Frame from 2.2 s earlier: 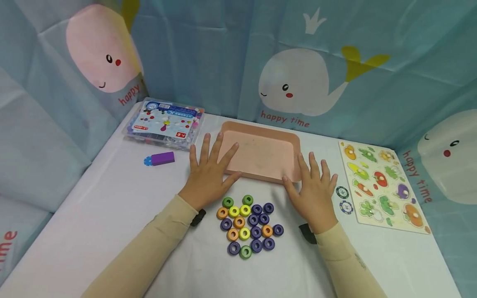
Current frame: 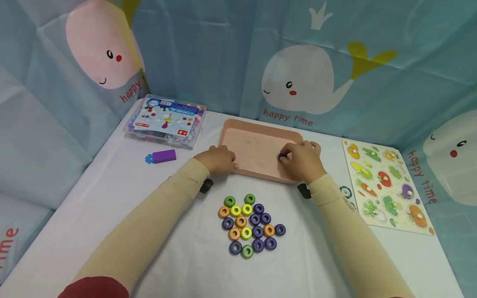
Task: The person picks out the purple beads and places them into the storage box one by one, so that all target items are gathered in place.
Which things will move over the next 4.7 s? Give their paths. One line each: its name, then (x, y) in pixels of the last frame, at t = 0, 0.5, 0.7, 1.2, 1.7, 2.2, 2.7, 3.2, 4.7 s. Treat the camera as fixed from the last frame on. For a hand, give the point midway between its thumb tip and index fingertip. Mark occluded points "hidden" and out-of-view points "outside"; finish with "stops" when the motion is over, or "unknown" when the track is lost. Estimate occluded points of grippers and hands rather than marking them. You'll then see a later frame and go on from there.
purple bead: (259, 209) (259, 209) (259, 209) (257, 207) (269, 182) (278, 165) stops
purple bead: (280, 230) (280, 230) (280, 230) (280, 230) (280, 230) (280, 230) (280, 230) (279, 229) (277, 151)
right hand: (278, 156) (270, 172) (262, 198) (253, 213) (265, 185) (274, 167) (278, 216) (277, 238) (270, 195)

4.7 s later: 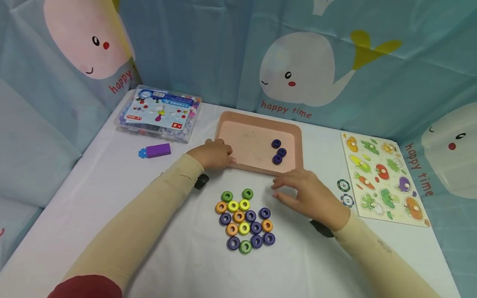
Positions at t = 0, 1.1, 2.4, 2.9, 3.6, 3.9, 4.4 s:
purple bead: (265, 213) (277, 133) stops
purple bead: (250, 215) (250, 215) (249, 216) (261, 177) (264, 157) stops
right hand: (269, 192) (274, 141) (244, 223) (256, 182) (260, 165) (254, 221) (250, 229)

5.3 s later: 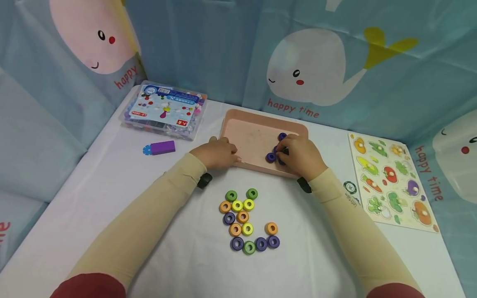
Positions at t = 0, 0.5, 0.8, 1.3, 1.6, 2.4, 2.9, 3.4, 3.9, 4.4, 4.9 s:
purple bead: (274, 242) (274, 242) (274, 242) (275, 244) (287, 161) (273, 143) stops
purple bead: (261, 244) (261, 244) (261, 244) (261, 244) (261, 244) (261, 244) (261, 242) (265, 196) (271, 133) stops
right hand: (274, 154) (274, 162) (267, 230) (268, 244) (278, 169) (263, 188) (258, 250) (264, 199) (266, 133) (266, 137) (227, 221)

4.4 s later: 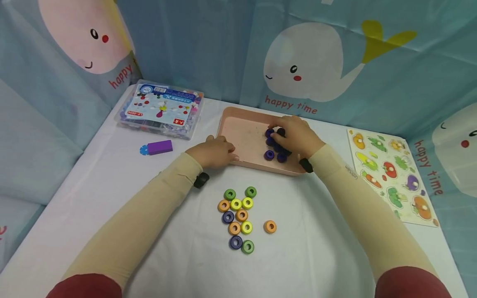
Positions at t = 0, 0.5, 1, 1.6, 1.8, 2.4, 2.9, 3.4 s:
purple bead: (228, 217) (227, 217) (228, 218) (260, 152) stops
purple bead: (236, 243) (236, 243) (236, 243) (236, 243) (236, 243) (234, 242) (230, 245) (260, 134)
right hand: (264, 134) (225, 221) (222, 222) (256, 153) (256, 155) (232, 249) (228, 250) (255, 137)

